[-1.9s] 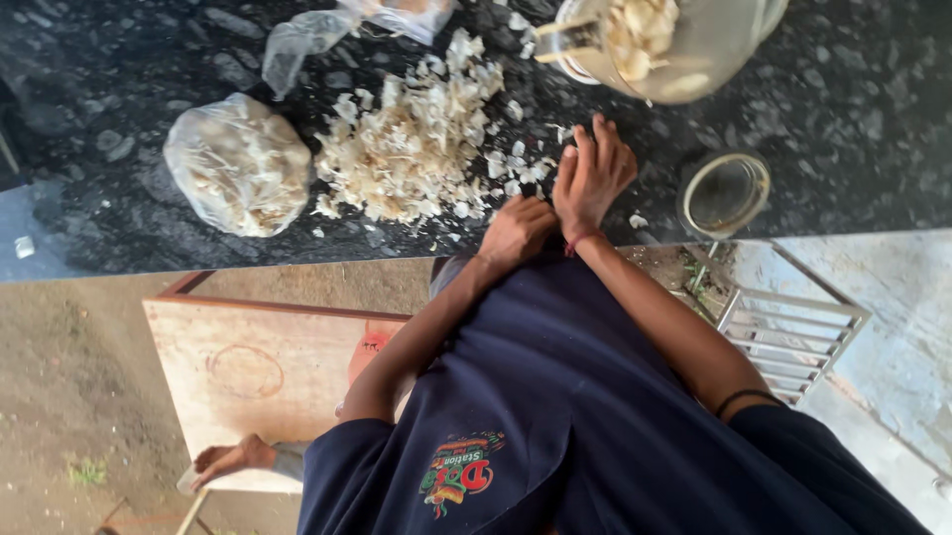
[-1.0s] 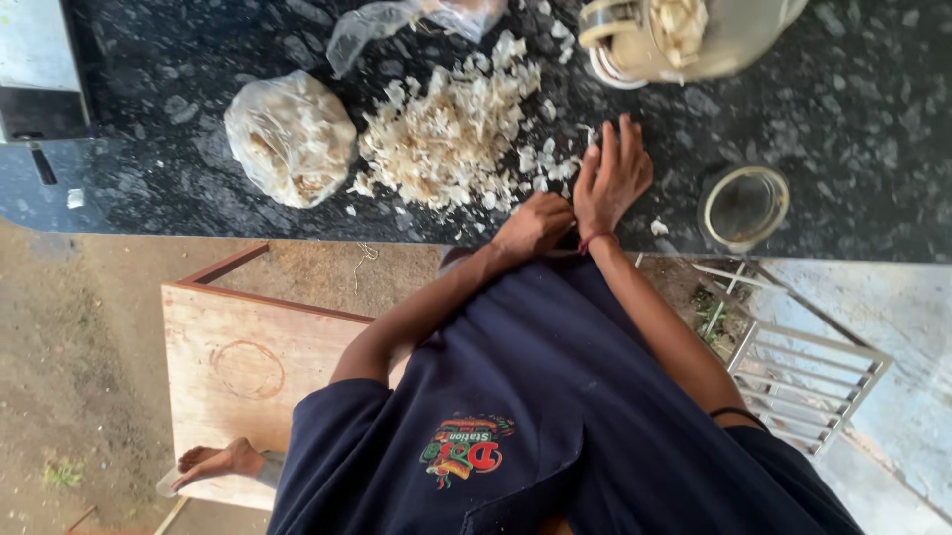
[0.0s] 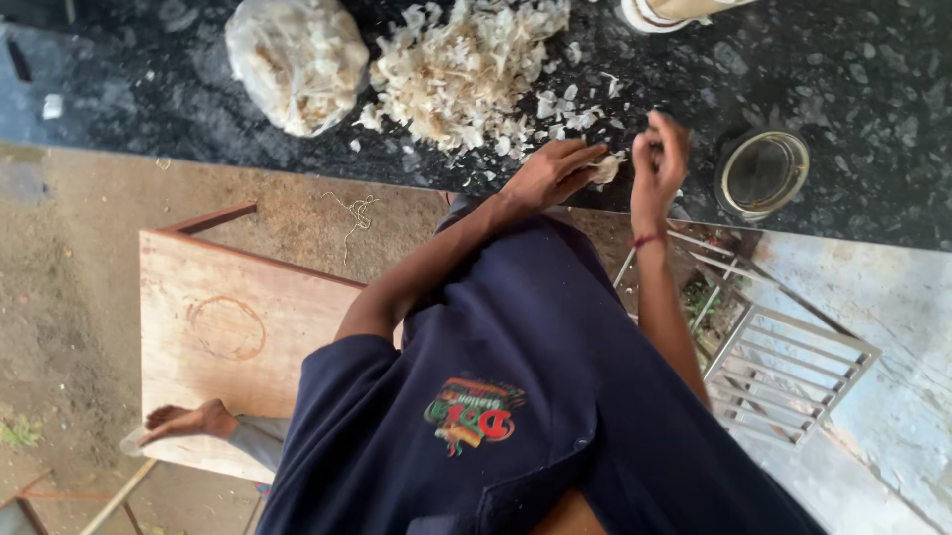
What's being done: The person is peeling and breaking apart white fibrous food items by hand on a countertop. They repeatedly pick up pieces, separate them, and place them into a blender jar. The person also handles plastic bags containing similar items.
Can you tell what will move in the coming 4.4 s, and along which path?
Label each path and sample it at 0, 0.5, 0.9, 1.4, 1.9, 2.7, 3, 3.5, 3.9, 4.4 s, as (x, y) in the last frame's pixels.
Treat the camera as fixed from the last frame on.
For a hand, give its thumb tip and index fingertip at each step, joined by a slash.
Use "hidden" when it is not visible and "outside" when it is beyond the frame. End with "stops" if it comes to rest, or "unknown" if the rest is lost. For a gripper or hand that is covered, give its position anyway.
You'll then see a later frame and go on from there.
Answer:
white garlic piece: (605, 169) (618, 140) (632, 134) (614, 125) (610, 122) (584, 117) (567, 105) (542, 95) (535, 87) (533, 95)
left hand: (584, 177)/(596, 152) (472, 37)/(484, 20) (628, 141)/(648, 110) (611, 130)/(618, 104) (591, 126)/(606, 112) (572, 106)/(589, 106) (551, 90)/(568, 92) (535, 86)/(540, 94) (529, 84)/(533, 79) (538, 93)/(540, 76)
right hand: (638, 137)/(648, 117) (613, 132)/(621, 130) (644, 134)/(643, 120) (625, 124)/(618, 118) (621, 122)/(615, 116) (584, 124)/(572, 132) (570, 116)/(560, 123) (537, 100)/(546, 91) (555, 78)/(547, 80) (545, 81)/(547, 82)

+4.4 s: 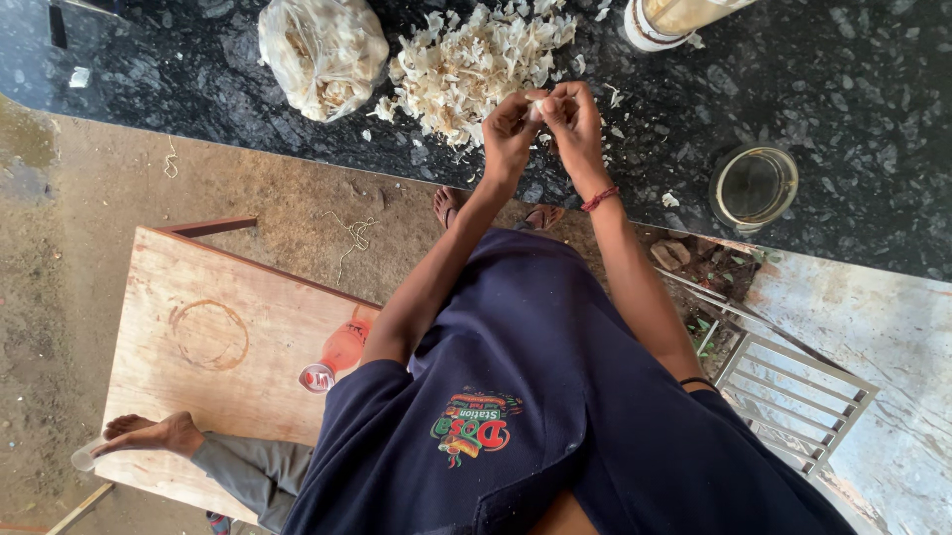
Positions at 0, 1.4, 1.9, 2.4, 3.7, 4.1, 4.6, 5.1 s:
white garlic piece: (537, 110) (537, 110) (534, 106) (533, 94) (521, 104) (498, 106) (525, 96) (528, 93)
left hand: (541, 110)/(544, 95) (533, 110)/(538, 96) (536, 110)/(538, 99) (522, 94)/(526, 89) (522, 113)/(517, 86) (515, 97)/(518, 94) (515, 95)/(525, 81) (526, 99)/(530, 100)
right hand: (549, 97)/(551, 99) (538, 110)/(547, 98) (550, 103)/(548, 109) (585, 99)/(586, 102) (582, 105)/(575, 111) (625, 103)/(613, 123) (535, 119)/(539, 122) (538, 105)/(540, 109)

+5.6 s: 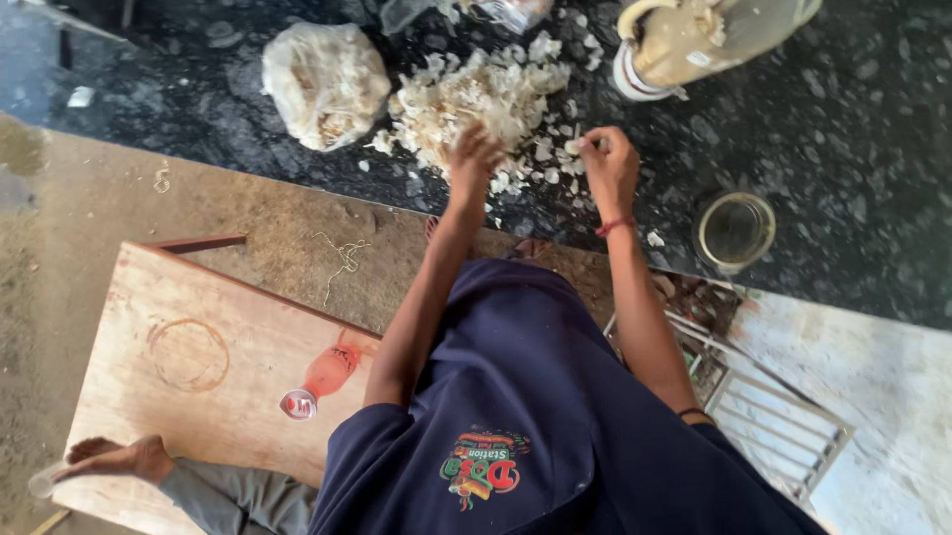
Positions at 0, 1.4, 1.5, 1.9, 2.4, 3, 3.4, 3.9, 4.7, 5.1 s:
white garlic piece: (574, 146) (548, 164) (541, 163) (549, 157) (568, 174) (572, 182) (565, 184) (556, 183) (552, 192) (615, 181)
left hand: (490, 137)/(487, 123) (556, 169)/(551, 167) (552, 166)/(548, 165) (549, 152)/(545, 161) (566, 163)/(561, 168) (569, 176)/(573, 175) (563, 173)/(557, 171) (547, 178)/(547, 167) (537, 174)/(538, 160) (533, 150)/(524, 132)
right hand: (574, 137)/(584, 139) (558, 175)/(563, 171) (556, 173)/(559, 169) (575, 154)/(560, 157) (583, 155)/(559, 176) (588, 154)/(564, 167) (582, 175)/(555, 179) (571, 175)/(554, 192) (566, 184)/(553, 186) (657, 138)/(639, 152)

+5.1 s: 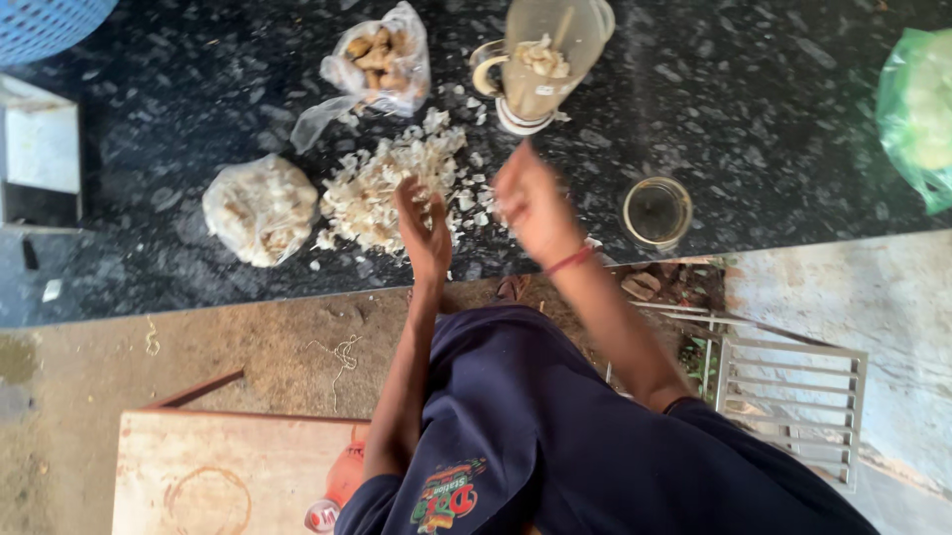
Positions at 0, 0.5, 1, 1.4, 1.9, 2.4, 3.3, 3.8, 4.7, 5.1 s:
small garlic bulb: hidden hidden hidden hidden (333, 221) (533, 226) (559, 227) (574, 226) stops
left hand: (436, 198)/(423, 186) (334, 202)/(328, 192) (261, 213)/(250, 200) (259, 215)/(236, 203) (347, 220)/(326, 200) (537, 223)/(531, 214) (566, 245)/(560, 228) (563, 236)/(571, 220) (565, 239)/(560, 238) (567, 242)/(561, 239)
right hand: (526, 155)/(517, 171) (557, 31)/(565, 54) (529, 46)/(546, 59) (530, 49)/(548, 61) (524, 39)/(540, 46) (542, 219)/(531, 221) (562, 219)/(562, 204) (574, 232)/(582, 196) (585, 169)/(586, 161) (580, 187)/(587, 186)

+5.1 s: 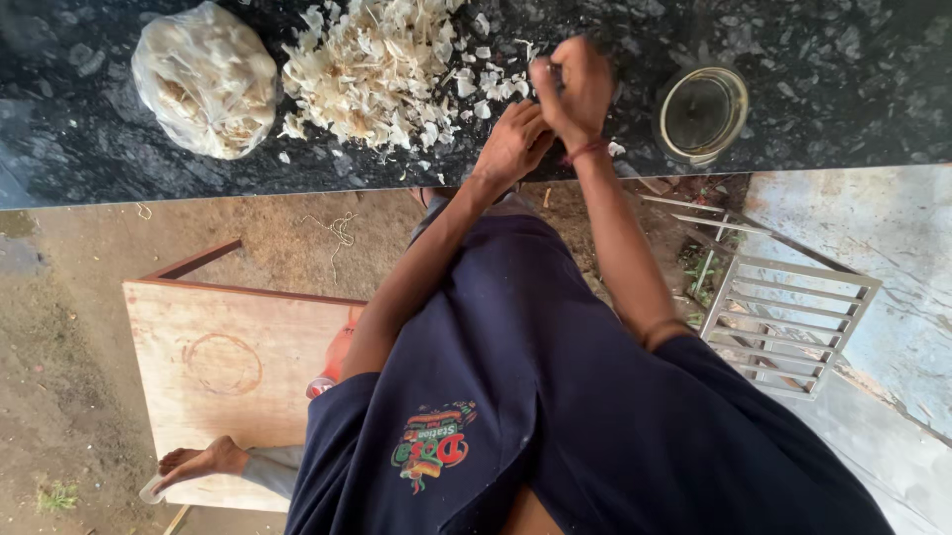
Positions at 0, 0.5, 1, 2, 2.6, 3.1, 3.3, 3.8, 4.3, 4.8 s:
small garlic bulb: (567, 124) (568, 121) (564, 117) (551, 102) (563, 97) (562, 101) (550, 107) stops
single garlic clove: hidden hidden hidden hidden hidden hidden hidden (442, 77) (399, 84) (418, 68)
left hand: (555, 137)/(548, 134) (555, 136)/(544, 137) (550, 130)/(543, 129) (542, 123)/(535, 114) (544, 123)/(552, 110) (552, 115)/(550, 106) (532, 96)/(529, 99) (423, 63)/(433, 78) (395, 84)/(386, 78) (414, 84)/(415, 72)
right hand: (565, 66)/(580, 63) (625, 51)/(618, 39) (616, 61)/(601, 59) (566, 111)/(560, 108) (558, 109)/(562, 111) (564, 115)/(562, 102) (552, 106)/(550, 87) (448, 68)/(441, 74) (401, 81)/(399, 78) (426, 67)/(422, 54)

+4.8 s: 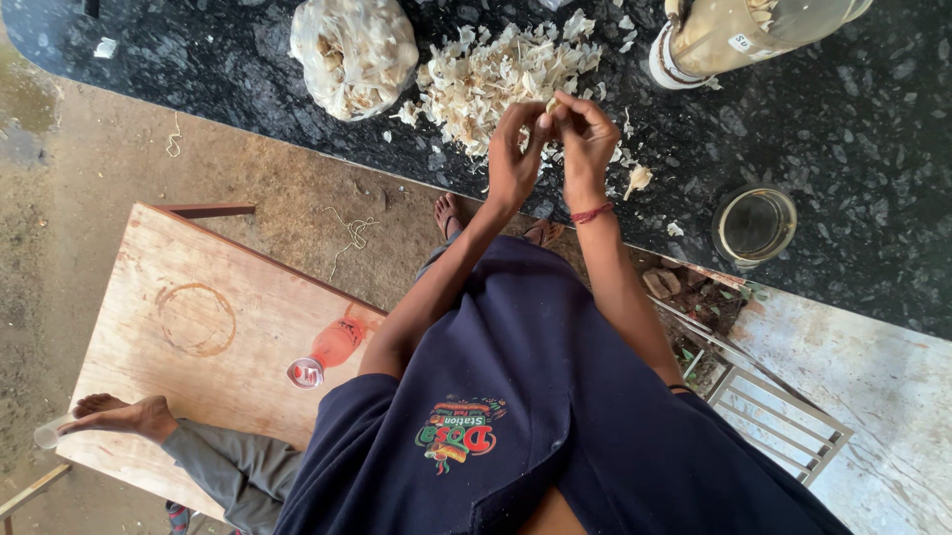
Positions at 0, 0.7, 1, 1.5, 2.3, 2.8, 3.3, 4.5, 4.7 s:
small garlic bulb: (640, 178) (640, 178) (640, 178) (640, 178) (640, 178) (640, 178) (640, 178) (601, 123) (580, 119)
single garlic clove: (552, 107) (537, 103) (536, 116) (536, 121) (542, 114) (533, 116) hidden hidden hidden
left hand: (548, 118)/(549, 109) (524, 105)/(527, 117) (530, 119)/(528, 116) (525, 115)/(531, 130) (519, 106)/(535, 116) (523, 109)/(529, 112) (572, 150)/(575, 143) (594, 133)/(594, 110) (577, 112)/(580, 114)
right hand: (555, 109)/(558, 98) (546, 105)/(542, 105) (547, 119)/(544, 112) (543, 123)/(545, 119) (556, 98)/(553, 103) (539, 110)/(540, 115) (860, 26)/(856, 26) (619, 108)/(598, 121) (586, 119)/(579, 119)

